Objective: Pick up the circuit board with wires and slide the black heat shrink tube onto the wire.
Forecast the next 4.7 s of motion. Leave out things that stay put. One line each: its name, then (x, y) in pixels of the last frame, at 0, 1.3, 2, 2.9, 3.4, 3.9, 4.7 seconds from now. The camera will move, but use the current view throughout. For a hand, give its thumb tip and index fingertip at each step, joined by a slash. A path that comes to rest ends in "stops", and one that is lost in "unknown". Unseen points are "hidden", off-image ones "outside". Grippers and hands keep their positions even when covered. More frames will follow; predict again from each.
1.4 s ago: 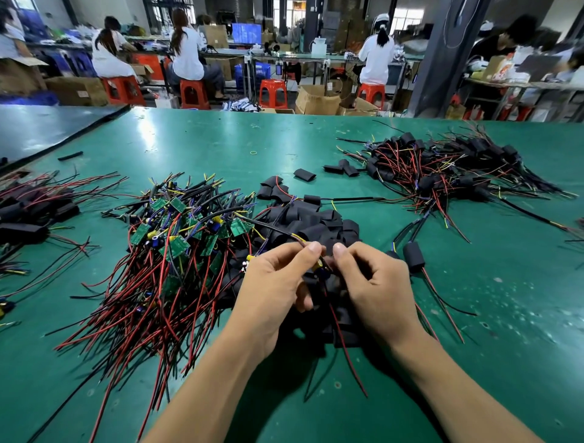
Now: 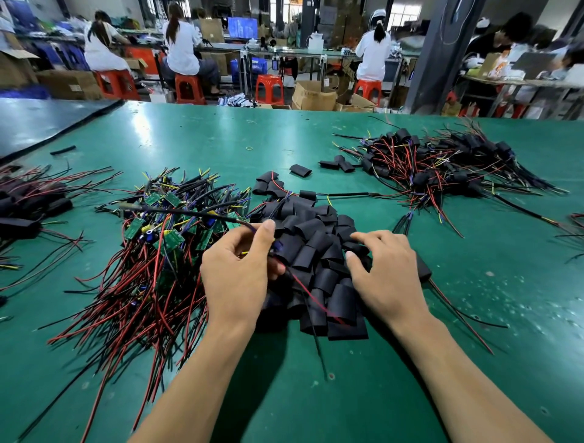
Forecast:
small circuit board with wires: (272, 248) (250, 218) (245, 216) (237, 219) (283, 227) (309, 236) (316, 238)
black heat shrink tube: hidden (362, 223) (353, 227) (345, 244) (347, 228) (326, 237) (336, 236)
left hand: (267, 221)/(273, 236) (245, 215)/(243, 220) (241, 214)/(240, 220) (232, 216)/(228, 219) (271, 223)/(277, 229) (298, 236)/(289, 229) (301, 236)/(305, 242)
right hand: (350, 255)/(353, 238) (360, 226)/(358, 218) (356, 236)/(345, 225) (341, 255)/(328, 235) (351, 228)/(345, 220) (333, 236)/(324, 227) (341, 229)/(335, 235)

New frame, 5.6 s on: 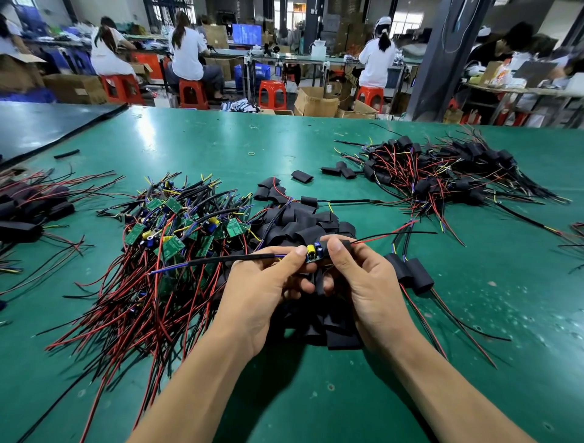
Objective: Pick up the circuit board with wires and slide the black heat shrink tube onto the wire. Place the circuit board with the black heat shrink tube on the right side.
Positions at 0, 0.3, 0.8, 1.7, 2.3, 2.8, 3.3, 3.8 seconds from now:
small circuit board with wires: (317, 251) (323, 253) (320, 248) (324, 248) (323, 250) (316, 251) (399, 239) (405, 260)
black heat shrink tube: (336, 249) (336, 252) (337, 246) (334, 247) (325, 250) (316, 251) (399, 239) (405, 260)
left hand: (305, 250)/(306, 254) (311, 251)/(311, 257) (316, 253)/(310, 253) (319, 257)/(318, 253) (314, 260)/(315, 250) (307, 256)/(305, 246) (259, 245)/(261, 239) (248, 257)/(250, 243)
right hand: (330, 242)/(317, 242) (334, 242)/(319, 227) (332, 239)/(317, 230) (337, 239)/(317, 234) (322, 248)/(311, 227) (320, 247)/(302, 248) (407, 234)/(378, 235) (358, 241)/(353, 249)

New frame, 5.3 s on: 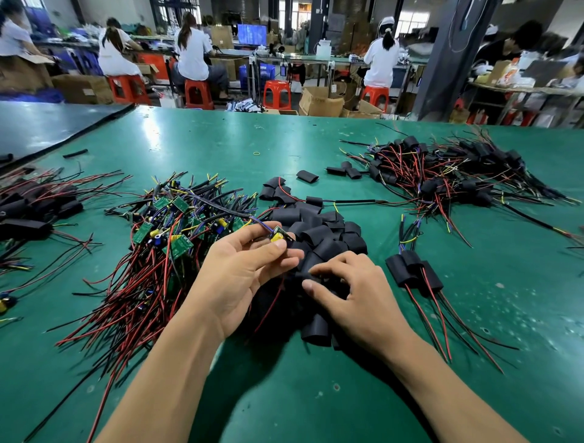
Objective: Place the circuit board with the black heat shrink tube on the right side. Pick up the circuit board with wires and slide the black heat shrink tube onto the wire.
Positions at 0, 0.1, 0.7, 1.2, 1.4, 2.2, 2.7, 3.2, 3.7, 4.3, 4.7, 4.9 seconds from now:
small circuit board with wires: (281, 237) (286, 237) (269, 240) (256, 232) (262, 223) (244, 215) stops
black heat shrink tube: hidden hidden (314, 290) (343, 252) (353, 245) (359, 242) (360, 243) (362, 234) stops
left hand: (284, 244)/(281, 229) (287, 241)/(284, 229) (282, 238)/(275, 239) (262, 228)/(247, 230) (261, 225)/(252, 223) (247, 219)/(237, 220) (246, 219)/(235, 220) (248, 220)/(240, 221) (243, 219)/(233, 220) stops
right hand: (305, 284)/(308, 276) (312, 272)/(311, 275) (298, 299)/(308, 277) (330, 258)/(337, 244) (342, 250)/(349, 239) (349, 248)/(359, 236) (349, 248)/(361, 238) (352, 241)/(364, 230) stops

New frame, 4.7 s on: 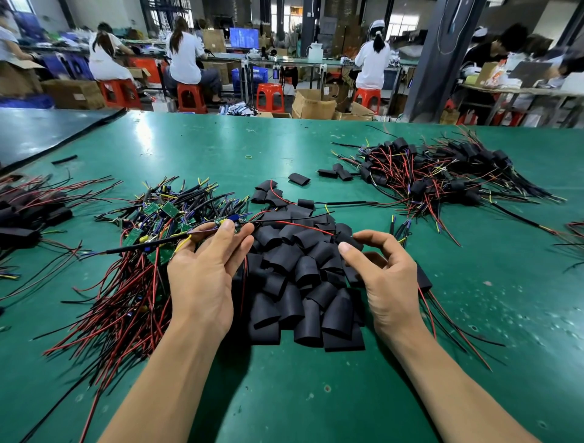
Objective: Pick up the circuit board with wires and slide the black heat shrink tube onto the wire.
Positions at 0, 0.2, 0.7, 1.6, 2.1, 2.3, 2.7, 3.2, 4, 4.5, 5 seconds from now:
small circuit board with wires: (231, 220) (233, 221) (238, 226) (303, 247) (302, 245) (302, 244) (306, 246) (308, 248) (315, 251) stops
black heat shrink tube: (349, 241) (348, 239) (352, 236) (328, 247) (327, 247) (326, 247) (328, 246) (325, 247) (328, 249) (328, 251) (331, 247)
left hand: (233, 224)/(222, 225) (235, 224)/(224, 225) (239, 226)/(227, 225) (294, 250)/(299, 241) (292, 248)/(298, 242) (291, 247)/(298, 243) (296, 250)/(304, 249) (299, 251)/(306, 251) (309, 250)/(316, 259) (317, 252)/(317, 271) (313, 257)/(315, 257)
right hand: (341, 247)/(351, 239) (340, 244)/(351, 235) (344, 241)/(356, 231) (328, 256)/(330, 239) (323, 255)/(327, 239) (321, 255)/(327, 240) (323, 255)/(328, 241) (329, 251)/(330, 241) (328, 248)/(330, 244) (337, 235)/(320, 226) (341, 237)/(326, 222)

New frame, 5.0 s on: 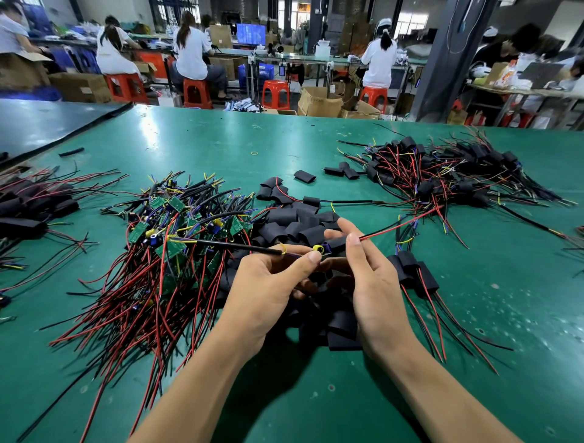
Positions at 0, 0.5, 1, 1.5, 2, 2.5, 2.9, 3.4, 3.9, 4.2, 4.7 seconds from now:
small circuit board with wires: (323, 248) (323, 249) (318, 243) (313, 246) (317, 250) (311, 255) (316, 253) (316, 251) (348, 240) (401, 253) (394, 265)
black heat shrink tube: (338, 245) (336, 246) (329, 240) (315, 245) (319, 249) (311, 255) (317, 253) (317, 251) (350, 240) (401, 253) (394, 265)
left hand: (320, 255)/(321, 255) (320, 260)/(318, 247) (307, 252)/(307, 240) (306, 254)/(305, 241) (306, 253)/(307, 242) (300, 253)/(303, 244) (307, 258)/(304, 243) (311, 259)/(304, 243) (310, 255)/(310, 249) (288, 250)/(294, 246) (258, 250)/(226, 226)
right hand: (348, 235)/(333, 220) (354, 238)/(326, 225) (345, 241)/(325, 227) (326, 247)/(311, 229) (338, 240)/(314, 239) (318, 258)/(313, 242) (318, 259)/(315, 240) (327, 250)/(324, 236) (350, 234)/(341, 244) (405, 245)/(388, 251) (394, 249)/(381, 250)

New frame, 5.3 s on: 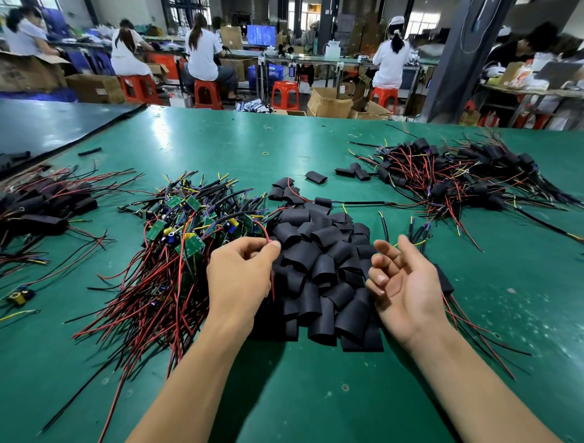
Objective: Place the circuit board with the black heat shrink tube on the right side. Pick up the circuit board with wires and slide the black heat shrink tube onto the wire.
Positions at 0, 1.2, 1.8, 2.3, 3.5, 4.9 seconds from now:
small circuit board with wires: hidden (315, 230) (366, 272) (324, 251) (269, 233) (322, 246)
left hand: (274, 242)/(275, 249) (273, 228)/(285, 229) (349, 262)/(342, 280) (305, 240)/(305, 243) (264, 226)/(271, 235) (319, 244)/(320, 241)
right hand: (396, 236)/(375, 245) (370, 236)/(350, 228) (395, 226)/(395, 252) (374, 243)/(366, 241) (321, 278)/(332, 252) (342, 253)/(345, 237)

